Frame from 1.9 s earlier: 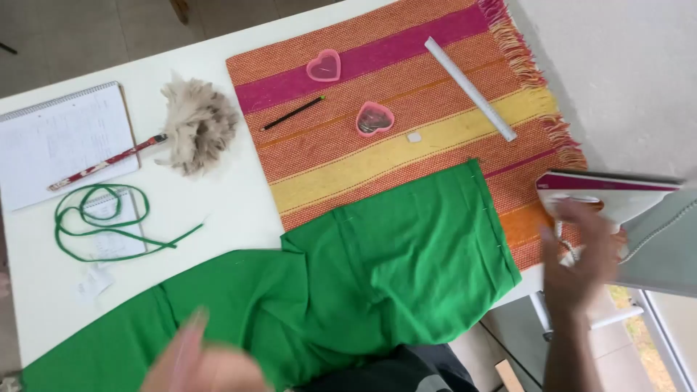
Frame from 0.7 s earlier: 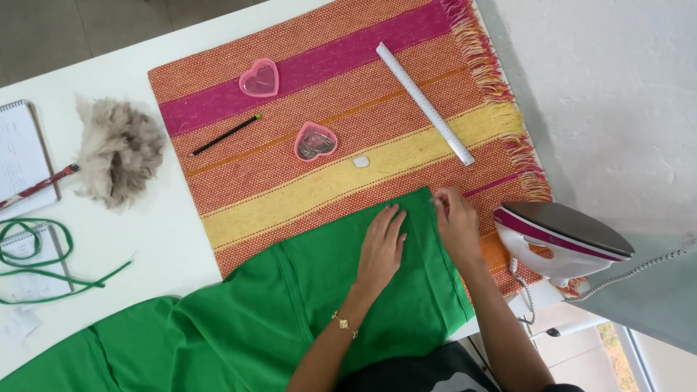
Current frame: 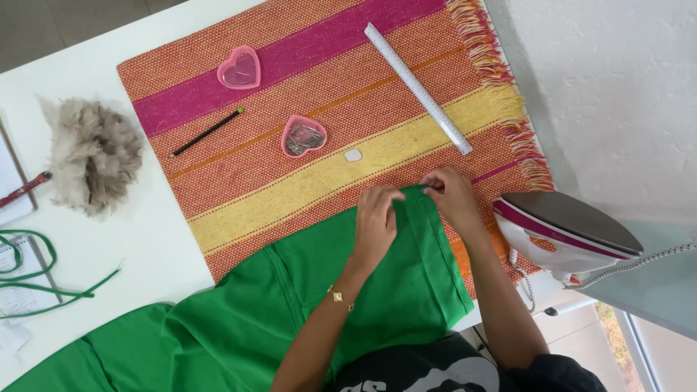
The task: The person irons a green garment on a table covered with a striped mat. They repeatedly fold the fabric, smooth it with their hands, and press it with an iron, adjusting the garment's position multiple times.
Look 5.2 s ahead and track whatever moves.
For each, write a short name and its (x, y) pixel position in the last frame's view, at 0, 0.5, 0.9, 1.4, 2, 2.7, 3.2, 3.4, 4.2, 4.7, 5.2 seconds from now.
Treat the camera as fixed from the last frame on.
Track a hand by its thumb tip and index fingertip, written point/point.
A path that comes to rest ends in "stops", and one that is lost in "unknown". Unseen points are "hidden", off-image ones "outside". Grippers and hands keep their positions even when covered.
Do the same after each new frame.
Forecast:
left hand: (388, 207)/(404, 202) (420, 207)/(413, 193) (415, 198)/(416, 193) (416, 194)/(417, 188) (417, 190)/(419, 192) (398, 202)/(404, 200) (424, 199)/(418, 180) (421, 196)/(418, 190) (421, 211)/(428, 209) (427, 219)/(434, 213) (426, 222)/(436, 205)
right hand: (422, 194)/(422, 184) (435, 192)/(429, 189) (438, 191)/(430, 187) (430, 191)/(426, 184) (427, 184)/(425, 180) (424, 188)/(424, 182) (428, 190)/(427, 183) (431, 190)/(429, 186) (431, 205)/(437, 203) stops

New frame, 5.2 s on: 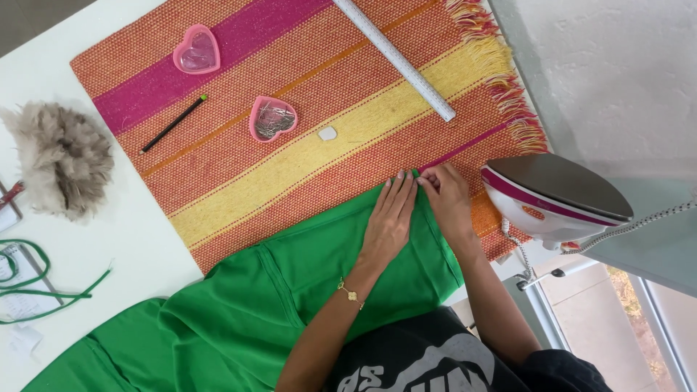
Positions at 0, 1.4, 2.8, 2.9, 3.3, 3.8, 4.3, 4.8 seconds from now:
green garment: (234, 308) (234, 315) (233, 322) (229, 325) (232, 336) (226, 333) (225, 336) (220, 340)
white and magenta iron: (554, 198) (554, 198) (449, 192) (442, 189) (439, 186) (420, 180) (406, 184) (386, 194)
left hand: (407, 201)/(416, 182) (397, 211)/(409, 186) (401, 218)/(411, 195) (399, 219)/(410, 197) (377, 242)/(377, 220) (296, 220)/(303, 230) (297, 233)/(298, 240) (293, 232)/(296, 241)
right hand: (419, 181)/(423, 178) (422, 183)/(421, 178) (450, 203)/(464, 189) (442, 196)/(457, 190) (440, 187)/(456, 182) (425, 190)/(433, 170) (420, 204)/(419, 180) (397, 215)/(399, 188)

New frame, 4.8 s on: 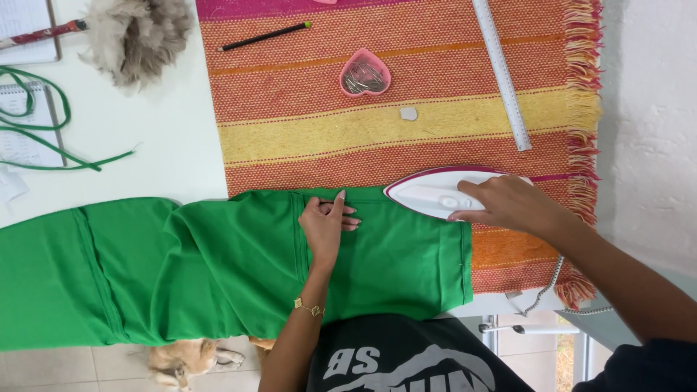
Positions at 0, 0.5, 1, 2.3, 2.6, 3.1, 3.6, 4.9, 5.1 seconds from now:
green garment: (240, 267) (236, 268) (227, 266) (221, 274) (212, 275) (203, 275) (201, 276) (210, 276) (216, 274)
white and magenta iron: (450, 194) (440, 195) (441, 194) (383, 197) (359, 197) (342, 196) (338, 196) (468, 192) (503, 199)
left hand: (343, 193)/(339, 203) (285, 195)/(300, 208) (290, 204)/(294, 204) (278, 210)/(293, 202) (276, 207)/(283, 203) (268, 212)/(270, 212) (264, 213)/(264, 215) (267, 215)/(271, 217) (274, 221)/(284, 214)
right hand: (455, 216)/(461, 193) (445, 214)/(452, 189) (447, 217)/(450, 188) (385, 219)/(395, 194) (360, 217)/(372, 192) (343, 215)/(357, 193) (340, 217)/(353, 193) (466, 197)/(476, 178) (506, 199)/(519, 182)

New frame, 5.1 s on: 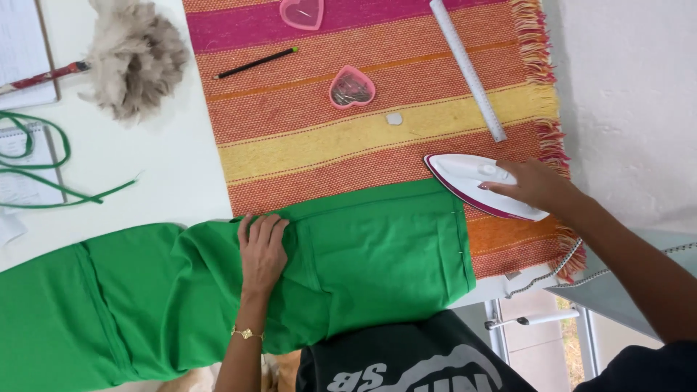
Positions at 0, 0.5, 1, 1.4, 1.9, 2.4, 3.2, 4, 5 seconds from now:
green garment: (227, 285) (256, 278) (248, 281) (232, 285) (231, 286) (232, 289) (256, 287) (239, 284) (251, 272)
white and magenta iron: (486, 185) (525, 189) (436, 186) (381, 189) (345, 191) (433, 186) (570, 161) (563, 166) (563, 166)
left hand: (277, 228)/(286, 221) (382, 231)/(375, 193) (369, 228)/(362, 197) (285, 214)/(293, 209) (285, 218)/(288, 217) (286, 217)/(289, 218) (352, 214)/(362, 202) (375, 182)/(376, 177) (386, 191)/(387, 173)
right hand: (489, 183)/(498, 169) (525, 194)/(536, 181) (437, 193)/(440, 176) (384, 207)/(386, 184) (346, 208)/(351, 188) (428, 186)/(440, 171) (543, 175)/(563, 169) (396, 205)/(398, 194) (439, 178)/(442, 176)

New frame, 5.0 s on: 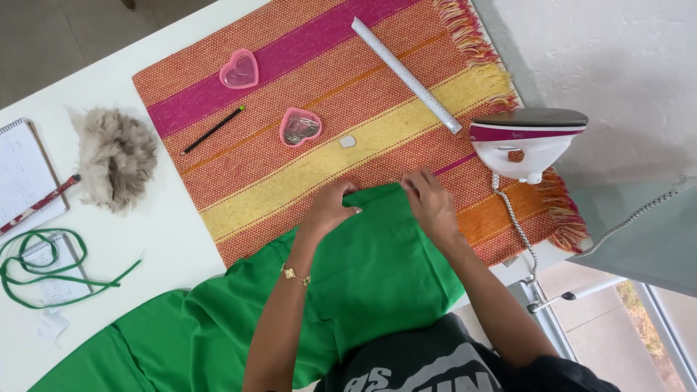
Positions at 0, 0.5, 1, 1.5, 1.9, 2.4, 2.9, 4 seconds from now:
green garment: (245, 321) (258, 309) (260, 307) (262, 309) (257, 311) (269, 314) (238, 335) (222, 323)
left hand: (359, 212)/(356, 194) (412, 190)/(405, 175) (415, 193)/(410, 193) (413, 185)/(410, 188) (383, 152)/(377, 154) (266, 223)/(270, 215) (280, 253)/(274, 242) (279, 248)/(272, 233)
right hand: (403, 187)/(405, 184) (439, 170)/(426, 159) (424, 185)/(421, 175) (422, 188)/(422, 177) (422, 189)/(419, 169) (427, 182)/(423, 177) (368, 224)/(360, 218) (372, 167)/(372, 162)

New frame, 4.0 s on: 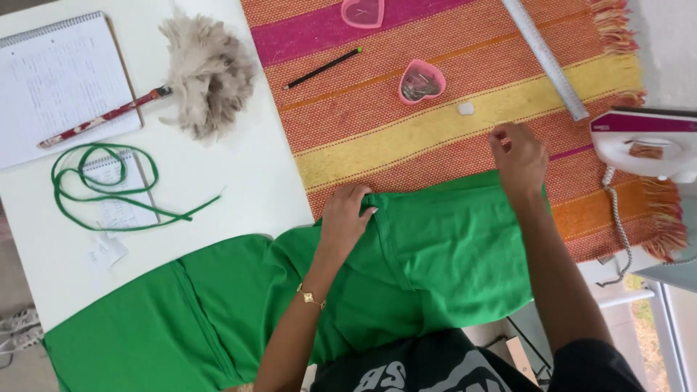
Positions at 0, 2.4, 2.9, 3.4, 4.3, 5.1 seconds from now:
green garment: (305, 278) (390, 297) (391, 259) (399, 255) (418, 262) (407, 263)
white and magenta iron: (648, 142) (648, 142) (648, 142) (648, 142) (648, 142) (674, 142)
left hand: (373, 209)/(369, 192) (158, 225)/(148, 222) (214, 199)/(214, 179) (418, 193)/(418, 167) (417, 203)/(426, 196) (409, 203)/(425, 197)
right hand: (492, 140)/(495, 134) (673, 239)/(685, 234) (634, 218)/(661, 206) (504, 194)/(515, 173) (526, 210)/(521, 208) (647, 166)/(690, 152)

